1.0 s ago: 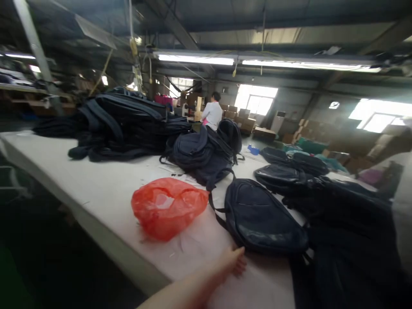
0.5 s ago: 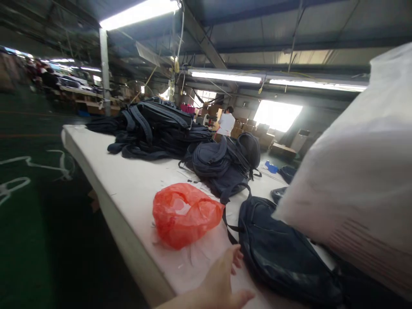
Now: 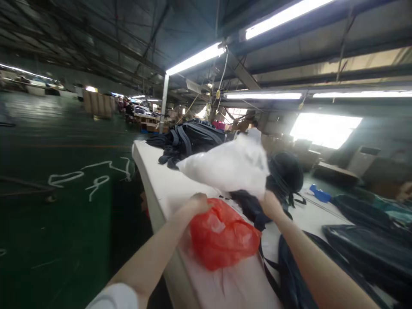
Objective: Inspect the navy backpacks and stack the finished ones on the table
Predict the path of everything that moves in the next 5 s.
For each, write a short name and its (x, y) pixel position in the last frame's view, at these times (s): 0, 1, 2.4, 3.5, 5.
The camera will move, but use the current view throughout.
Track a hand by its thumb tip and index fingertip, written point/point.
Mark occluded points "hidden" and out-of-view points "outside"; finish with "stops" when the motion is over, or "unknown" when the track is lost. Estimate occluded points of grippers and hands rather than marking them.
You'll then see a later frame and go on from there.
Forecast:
navy backpack: (315, 275) outside outside outside outside
left hand: (216, 204)/(213, 201) outside/(271, 294) outside/(288, 290) outside outside

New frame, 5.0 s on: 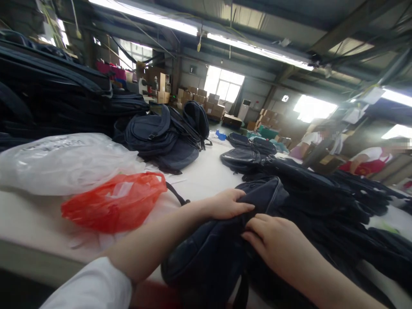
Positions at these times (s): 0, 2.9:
left hand: (256, 209)/(251, 210) (128, 151)/(131, 149)

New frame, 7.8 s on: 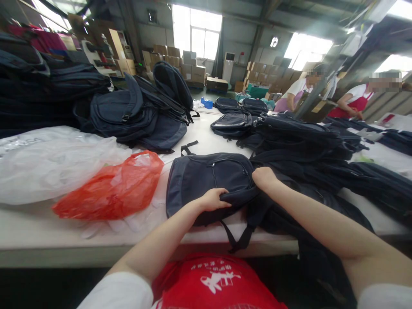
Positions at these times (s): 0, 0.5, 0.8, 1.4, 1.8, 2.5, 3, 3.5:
left hand: (231, 207)/(230, 197) (252, 182)/(255, 172) (260, 184)/(263, 174) (251, 188)/(253, 181) (257, 199)/(255, 183) (256, 200)/(250, 185) (245, 209)/(240, 209) (245, 201)/(239, 202)

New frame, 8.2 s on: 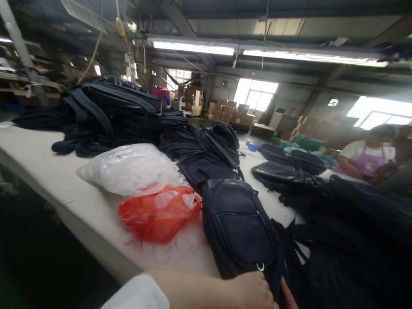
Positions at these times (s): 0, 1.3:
navy backpack: (239, 232) (265, 227)
left hand: outside/(262, 307) (231, 242)/(236, 213)

